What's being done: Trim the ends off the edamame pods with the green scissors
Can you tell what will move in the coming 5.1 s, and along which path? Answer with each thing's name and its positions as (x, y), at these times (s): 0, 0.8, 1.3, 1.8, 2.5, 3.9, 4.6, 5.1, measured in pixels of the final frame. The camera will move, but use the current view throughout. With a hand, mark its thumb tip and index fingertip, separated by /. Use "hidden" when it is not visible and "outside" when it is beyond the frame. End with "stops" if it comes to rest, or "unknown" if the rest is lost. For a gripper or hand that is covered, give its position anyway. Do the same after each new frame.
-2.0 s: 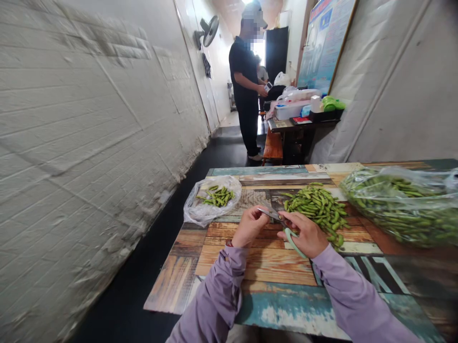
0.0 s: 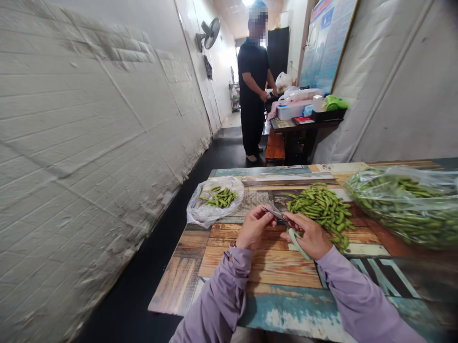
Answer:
green edamame pod: hidden hidden (287, 223) (283, 218) (272, 216) (265, 215) (265, 210) (268, 210)
left hand: (274, 214)/(273, 212) (275, 214)/(273, 215) (285, 221)/(282, 224) (284, 222)/(280, 223) (273, 212)/(273, 213) (273, 218)/(276, 224) (265, 208)/(266, 209) (268, 210)/(267, 209)

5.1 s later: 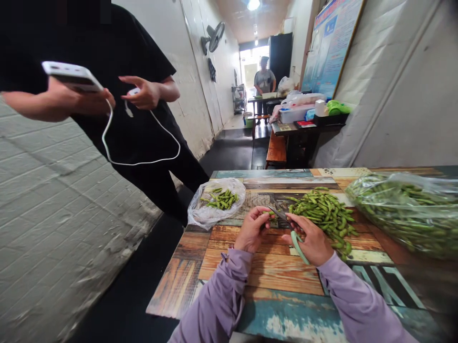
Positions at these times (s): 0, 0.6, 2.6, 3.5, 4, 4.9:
green-handled scissors: (291, 229) (292, 228) hidden (302, 223) (293, 229) (298, 228)
left hand: (271, 213)/(269, 212) (268, 212)/(267, 212) (318, 260)/(311, 251) (282, 221)/(278, 220) (279, 216)/(276, 217) (274, 215)/(272, 212)

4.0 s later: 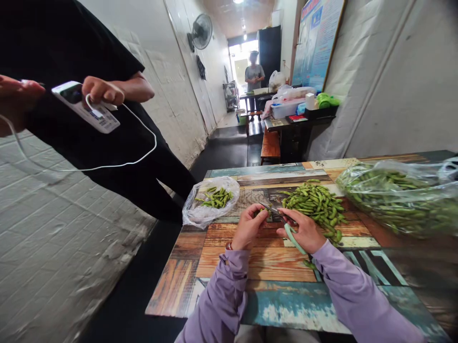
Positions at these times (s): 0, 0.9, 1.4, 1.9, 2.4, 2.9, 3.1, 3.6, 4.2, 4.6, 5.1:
green-handled scissors: (286, 223) (291, 222) (283, 222) (283, 222) (284, 222) (306, 209) (316, 203) (307, 205) (297, 215) (291, 222) (285, 224)
green edamame pod: (309, 265) (309, 265) (309, 265) (309, 265) (309, 265) (309, 265) (309, 265) (288, 237) (267, 210) (266, 212) (263, 212)
left hand: (270, 211)/(268, 212) (266, 210)/(264, 208) (261, 208)/(256, 207) (264, 210)/(259, 210) (264, 209)/(259, 210) (264, 210)/(264, 210) (293, 229)/(294, 231) (317, 269)/(317, 270) (270, 212)/(272, 209) (266, 210)/(269, 210) (270, 212)/(265, 215)

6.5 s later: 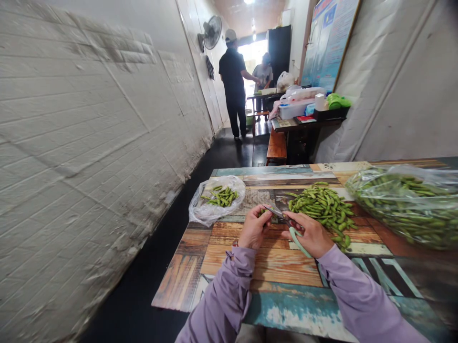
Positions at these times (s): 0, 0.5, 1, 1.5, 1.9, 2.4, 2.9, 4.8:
green-handled scissors: (289, 226) (290, 226) (290, 226) (295, 224) (298, 217) (298, 217) (317, 206) (329, 203)
left hand: (275, 212)/(271, 210) (275, 213)/(271, 212) (276, 214)/(272, 213) (272, 211)/(269, 210) (266, 211)/(265, 212) (218, 184)/(221, 181) (266, 205)/(267, 200) (298, 215)/(298, 215)
right hand: (285, 233)/(283, 214) (285, 233)/(283, 216) (286, 233)/(284, 216) (288, 226)/(287, 211) (291, 223)/(292, 208) (290, 224)/(291, 209) (306, 209)/(306, 198) (319, 205)/(322, 193)

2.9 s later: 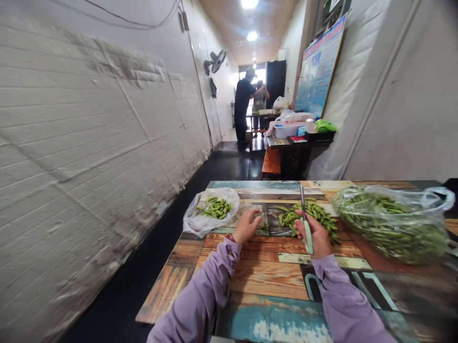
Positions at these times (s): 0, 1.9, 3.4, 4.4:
green-handled scissors: (305, 219) (316, 217) (296, 224) (296, 225)
green edamame pod: hidden (286, 227) (268, 223) (280, 229)
left hand: (259, 217)/(260, 212) (287, 228)/(288, 228) (267, 223)/(267, 223) (280, 232)/(282, 236)
right hand: (295, 222)/(296, 212) (306, 219)/(310, 208) (283, 229)/(287, 219) (286, 230)/(285, 217)

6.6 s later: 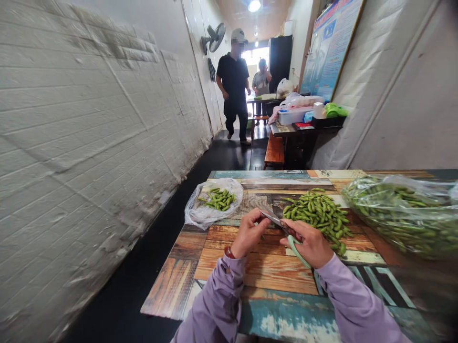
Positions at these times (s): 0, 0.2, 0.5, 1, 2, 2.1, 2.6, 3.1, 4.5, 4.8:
green-handled scissors: (287, 232) (287, 232) (294, 224) (292, 228) (286, 232) (286, 232) (285, 230) (286, 232) (293, 226) (294, 226)
green edamame pod: (263, 218) (264, 221) (257, 212) (257, 212) (256, 211) (258, 212) (266, 216) (266, 217) hidden hidden
left hand: (273, 220)/(272, 224) (272, 220)/(271, 223) (261, 210)/(258, 212) (263, 212)/(258, 213) (255, 210)/(253, 211) (257, 211)/(255, 212) (270, 219)/(270, 219) (273, 219)/(272, 219) (270, 232)/(271, 234) (269, 221)/(267, 221)
right hand: (284, 241)/(280, 222) (284, 239)/(280, 222) (289, 231)/(290, 215) (285, 234)/(285, 217) (281, 240)/(279, 223) (281, 239)/(279, 223) (282, 238)/(280, 220) (282, 240)/(279, 221) (287, 232)/(287, 216) (287, 232)/(287, 216)

